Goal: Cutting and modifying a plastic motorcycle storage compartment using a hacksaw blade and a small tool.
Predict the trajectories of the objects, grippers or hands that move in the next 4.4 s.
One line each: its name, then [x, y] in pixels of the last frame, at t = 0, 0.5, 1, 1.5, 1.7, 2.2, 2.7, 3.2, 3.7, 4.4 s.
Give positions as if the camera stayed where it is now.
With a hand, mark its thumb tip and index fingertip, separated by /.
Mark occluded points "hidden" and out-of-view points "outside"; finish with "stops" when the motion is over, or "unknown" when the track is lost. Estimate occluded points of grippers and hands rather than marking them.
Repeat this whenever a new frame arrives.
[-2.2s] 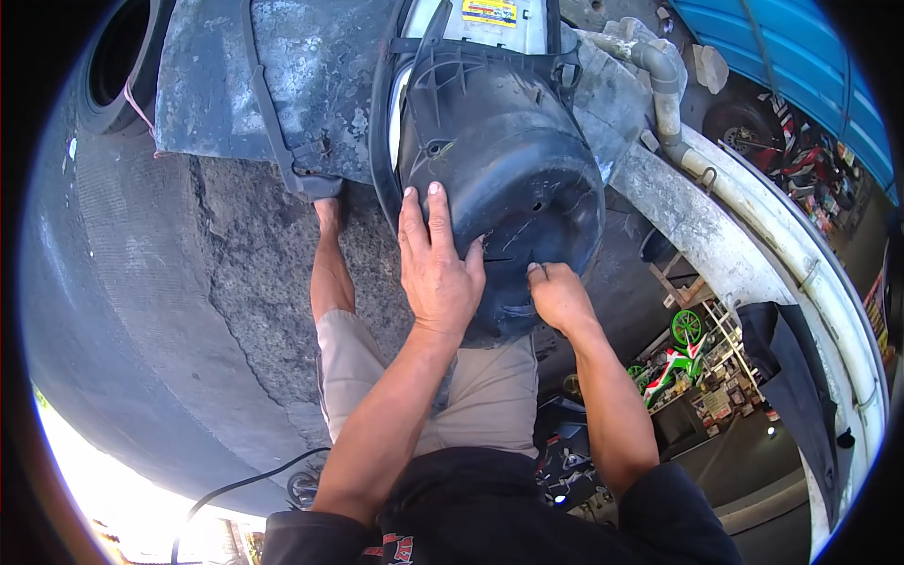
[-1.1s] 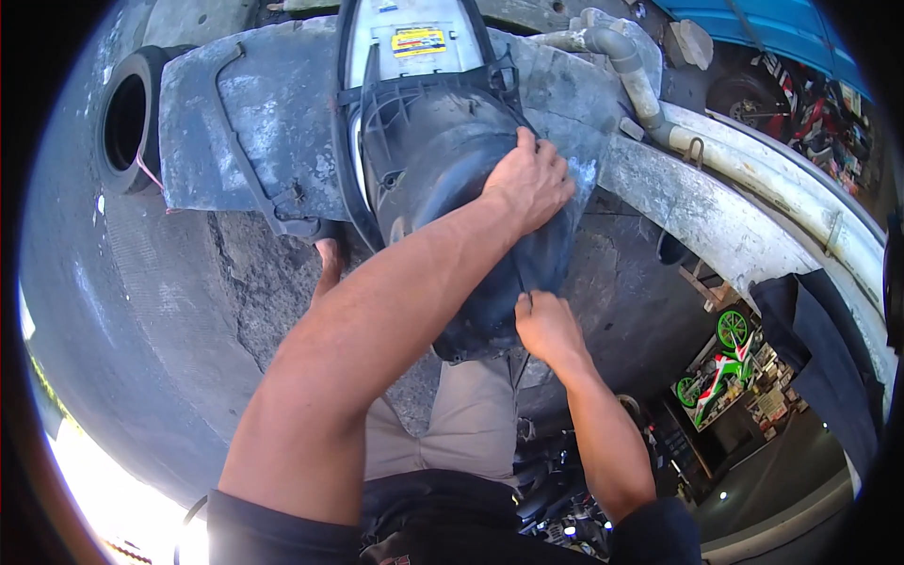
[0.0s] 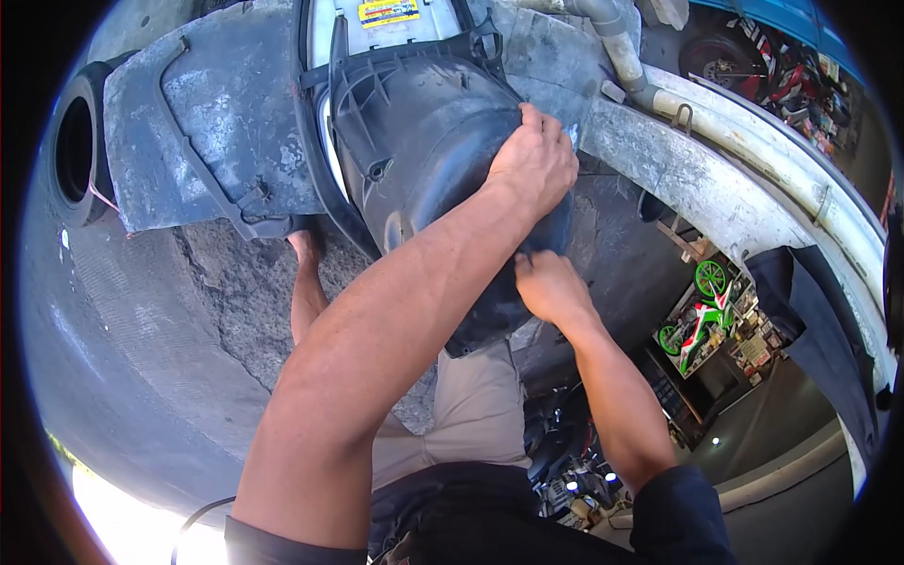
black plastic storage compartment: [455, 184] [452, 188] [452, 187] [449, 199] [465, 216] [454, 222] [461, 226] [450, 212] [450, 213] [436, 199]
hacksaw blade with wrapped handle: hidden hidden hidden [554, 294] [633, 261] [557, 219] [561, 219] [553, 214] [557, 213] [566, 210]
curved black plastic cutout piece: hidden hidden hidden hidden hidden [419, 222] [395, 217] [349, 178] outside [176, 153]
left hand: [554, 171]/[558, 153] [549, 172]/[556, 154] [546, 172]/[554, 157] [508, 198]/[541, 148] [506, 199]/[545, 135] [446, 187]/[461, 99] [450, 178]/[460, 89] [470, 86]/[383, 82] [500, 121]/[506, 84] [186, 75]/[142, 103]
right hand: [523, 254]/[530, 271] [520, 255]/[529, 268] [517, 255]/[526, 267] [586, 323]/[590, 336] [608, 308]/[599, 319] [509, 248]/[539, 241] [517, 244]/[538, 237] [506, 251]/[532, 238] [510, 248]/[538, 234] [521, 239]/[546, 230]

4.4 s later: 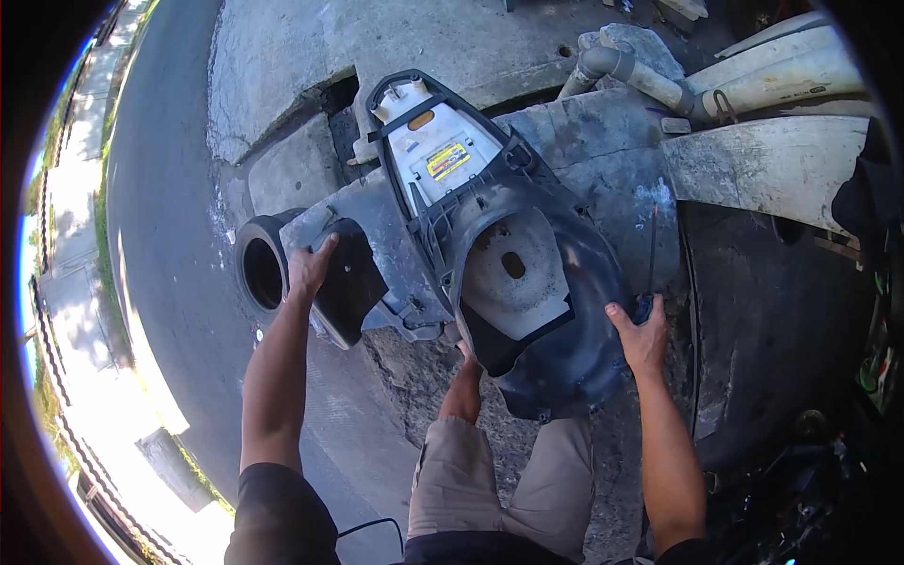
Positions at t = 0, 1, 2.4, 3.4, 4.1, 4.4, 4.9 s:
black plastic storage compartment: [530, 290] [531, 292] [560, 280] [539, 291] [527, 287] [535, 289] [535, 288]
hacksaw blade with wrapped handle: [651, 266] [675, 257] [684, 247] [665, 275] [671, 266] [672, 261] [676, 205]
curved black plastic cutout piece: [347, 280] [377, 288] stops
left hand: [337, 233]/[315, 249] [459, 289]/[441, 309] [525, 342]/[521, 354] [484, 275]/[490, 271] [536, 216]/[549, 234] [470, 300]/[482, 314] [393, 323]/[390, 324]
right hand: [607, 306]/[645, 292] [633, 299]/[663, 291] [655, 277]/[670, 274] [606, 319]/[646, 309] [618, 315]/[658, 302] [633, 305]/[666, 294] [678, 229]/[690, 228]

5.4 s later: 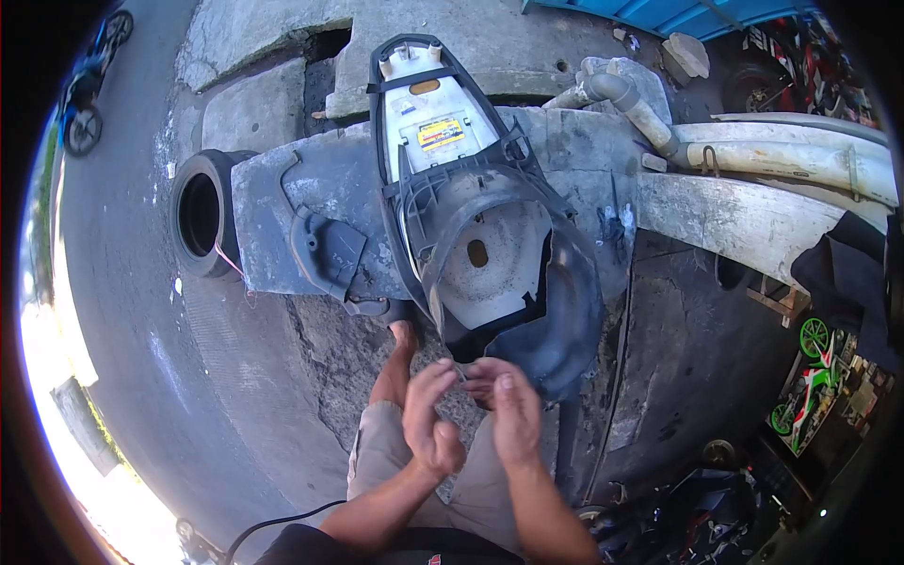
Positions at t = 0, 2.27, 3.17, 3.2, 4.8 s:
black plastic storage compartment: [508, 275] [454, 214] [580, 431] [576, 441] [653, 466]
motorcycle seat with white underside: [439, 133] hidden [824, 406] [813, 423] [809, 456]
left hand: [446, 417]/[447, 366] [55, 259]/[58, 201] unknown
right hand: [518, 370]/[490, 358] [497, 290]/[514, 290] [564, 493]/[565, 489] [559, 501]/[561, 498] [600, 488]/[604, 482]

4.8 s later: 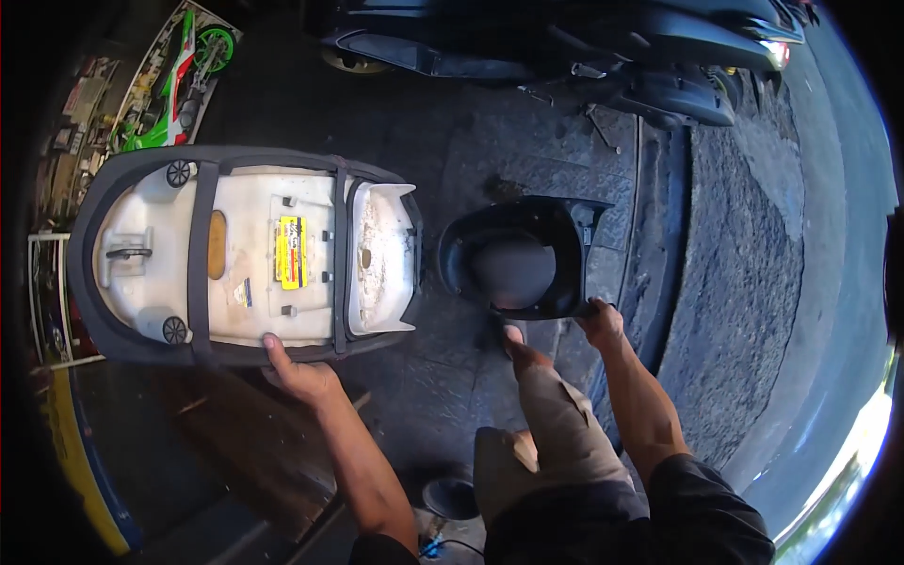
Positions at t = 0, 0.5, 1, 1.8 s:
black plastic storage compartment: [520, 257] [469, 248] stops
motorcycle seat with white underside: [261, 254] [253, 264] [248, 275] [248, 281]
left hand: [264, 331]/[253, 314] [260, 333]/[247, 319] [245, 341]/[239, 326] [235, 346]/[229, 331]
right hand: [594, 296]/[585, 298] [544, 316]/[544, 317] [539, 272]/[559, 258] [516, 273]/[536, 264]

